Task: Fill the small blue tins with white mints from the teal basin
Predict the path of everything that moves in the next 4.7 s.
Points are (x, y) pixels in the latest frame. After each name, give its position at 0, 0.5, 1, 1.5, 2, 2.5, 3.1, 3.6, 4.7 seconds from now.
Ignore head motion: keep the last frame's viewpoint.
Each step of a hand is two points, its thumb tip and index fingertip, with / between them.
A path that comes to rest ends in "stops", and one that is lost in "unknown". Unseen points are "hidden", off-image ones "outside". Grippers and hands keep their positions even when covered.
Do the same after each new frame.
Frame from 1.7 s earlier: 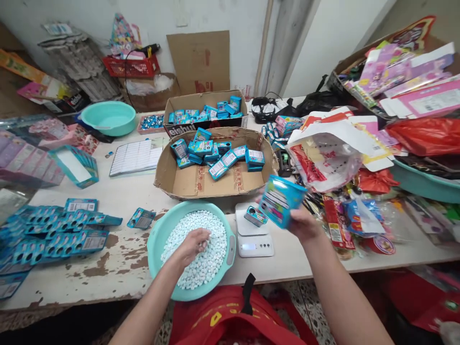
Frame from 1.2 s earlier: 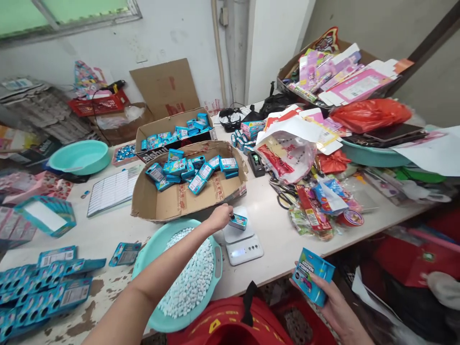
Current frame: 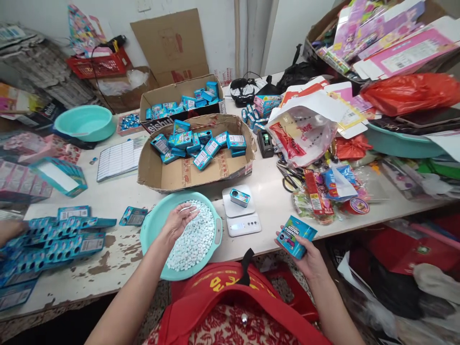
small blue tin: (295, 238) (295, 242) (297, 251) (289, 241) (294, 246) (298, 246) (286, 237) (296, 251) (291, 247)
left hand: (193, 210)/(191, 206) (229, 196)/(233, 197) (197, 217)/(198, 217) (190, 212)/(189, 215) (234, 195)/(233, 194) (219, 193)/(218, 192) (207, 210)/(206, 210) (233, 193)/(238, 194) (229, 198)/(232, 194)
right hand: (295, 234)/(291, 223) (294, 238)/(290, 229) (295, 244)/(293, 237) (286, 236)/(285, 231) (292, 240)/(289, 235) (295, 243)/(293, 237) (282, 234)/(281, 229) (292, 245)/(291, 240) (286, 241)/(286, 237)

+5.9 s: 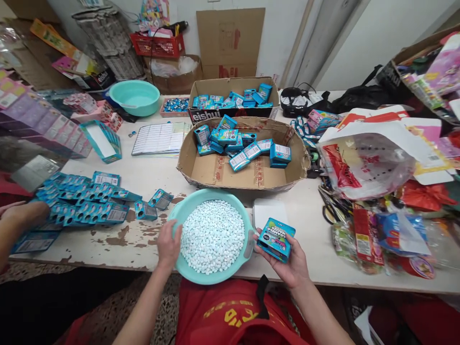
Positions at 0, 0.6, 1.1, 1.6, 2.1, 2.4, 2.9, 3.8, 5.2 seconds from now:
small blue tin: (276, 240) (312, 267) (314, 258) (254, 236) (223, 237) (223, 234) (227, 232) (231, 228) (225, 233)
left hand: (177, 224)/(173, 217) (208, 219)/(200, 214) (234, 244)/(238, 233) (222, 216)/(219, 219) (206, 209)/(206, 214) (207, 205)/(207, 209) (207, 200)/(211, 206) (215, 198)/(218, 197) (204, 209)/(206, 215)
right hand: (282, 234)/(269, 227) (316, 268)/(324, 262) (316, 259)/(322, 261) (256, 238)/(259, 228) (224, 241)/(222, 231) (223, 236)/(223, 227) (223, 236)/(224, 227) (229, 233)/(231, 223) (225, 239)/(226, 229)

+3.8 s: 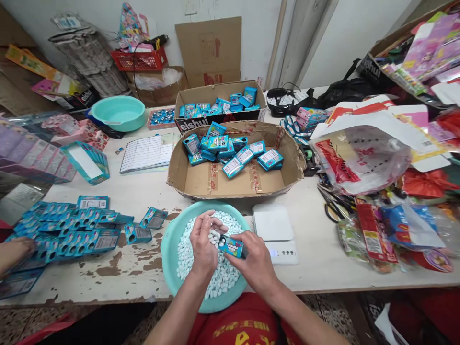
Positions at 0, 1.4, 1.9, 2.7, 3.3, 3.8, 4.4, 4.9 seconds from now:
small blue tin: (231, 246) (225, 251) (222, 256) (228, 248) (228, 249) (236, 255) (257, 243) (279, 218)
handful of white mints: (213, 236) (202, 244) (203, 243) (211, 239) (213, 238) hidden hidden hidden
left hand: (208, 215)/(213, 213) (199, 228)/(201, 234) (200, 224)/(202, 233) (208, 218)/(208, 226) (211, 213)/(210, 222) (220, 220)/(217, 226) (215, 232)/(211, 227) (242, 174)/(235, 157)
right hand: (230, 252)/(231, 240) (226, 258)/(226, 246) (222, 256)/(222, 247) (228, 251)/(229, 241) (228, 251)/(229, 241) (236, 262)/(236, 250) (262, 250)/(265, 237) (284, 220)/(292, 212)

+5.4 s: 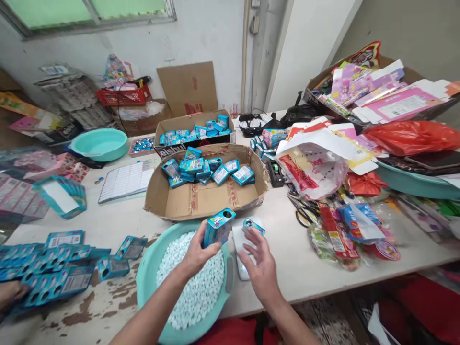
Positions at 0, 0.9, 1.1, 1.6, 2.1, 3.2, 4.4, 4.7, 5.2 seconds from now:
small blue tin: (218, 228) (215, 270) (205, 277) (202, 275) (201, 272) (203, 266) (199, 266) stops
handful of white mints: hidden (183, 263) (181, 273) (184, 269) (187, 267) (189, 263) (177, 262) (180, 257) (180, 256)
left hand: (222, 247)/(221, 222) (194, 253)/(193, 261) (179, 256)/(180, 260) (178, 250)/(180, 256) (183, 245)/(184, 256) (189, 243)/(189, 250) (174, 246)/(177, 249) (172, 241)/(174, 249) (173, 234)/(176, 247)
right hand: (237, 253)/(246, 232) (207, 278)/(213, 264) (202, 283)/(203, 270) (199, 281)/(197, 270) (198, 278)/(197, 266) (198, 272)/(197, 261) (199, 273)/(197, 260) (193, 274)/(192, 260) (194, 271)/(194, 258)

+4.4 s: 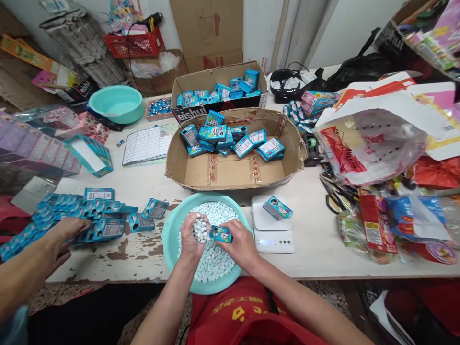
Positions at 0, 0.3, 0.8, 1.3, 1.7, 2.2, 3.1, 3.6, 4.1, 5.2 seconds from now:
small blue tin: (277, 208) (277, 208) (277, 208) (277, 208) (277, 208) (277, 208) (277, 208) (272, 205) (243, 219) (279, 211)
small blue tin: (221, 234) (218, 235) (221, 233) (223, 237) (226, 233) (237, 238) (336, 240) stops
handful of white mints: (201, 229) (204, 225) (205, 225) (210, 231) hidden hidden (212, 222) (216, 224) (218, 222) (225, 226)
left hand: (198, 214)/(200, 217) (196, 209)/(198, 216) (198, 203)/(200, 215) (202, 203)/(203, 215) (212, 204)/(210, 214) (214, 214)/(212, 220) (211, 211)/(213, 216) (216, 212)/(220, 215) (218, 206)/(220, 211) (234, 208)/(235, 211)
right hand: (220, 240)/(219, 229) (215, 240)/(215, 228) (217, 239)/(217, 227) (218, 239)/(218, 228) (223, 238)/(222, 227) (232, 245)/(233, 232) (335, 239)/(343, 237) (271, 210)/(275, 205) (246, 224)/(247, 214) (334, 246)/(351, 240)

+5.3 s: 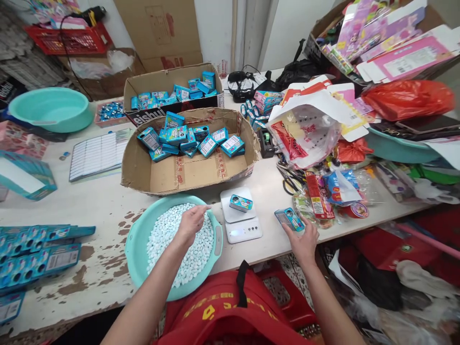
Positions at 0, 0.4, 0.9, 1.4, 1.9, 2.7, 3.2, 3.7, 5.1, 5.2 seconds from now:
small blue tin: (241, 203) (241, 203) (209, 203) (275, 255) (281, 254) (284, 229) (284, 229) (284, 229) (143, 223) (131, 222)
small blue tin: (290, 219) (288, 219) (243, 203) (243, 202) (243, 202) (245, 204) (231, 238) (229, 233) (75, 249) (78, 241)
left hand: (210, 206)/(211, 208) (236, 208)/(235, 206) (207, 215)/(205, 212) (213, 222)/(213, 232) (219, 209)/(216, 213) (239, 207)/(239, 209) (200, 208)/(217, 221) (221, 223)/(220, 223) (84, 249)/(78, 248) (84, 246)/(81, 243)
right hand: (285, 224)/(300, 216) (284, 218)/(294, 215) (240, 206)/(246, 195) (266, 259)/(271, 250) (273, 256)/(279, 249) (280, 231)/(312, 228) (230, 243)/(233, 231) (225, 238)/(228, 229) unknown

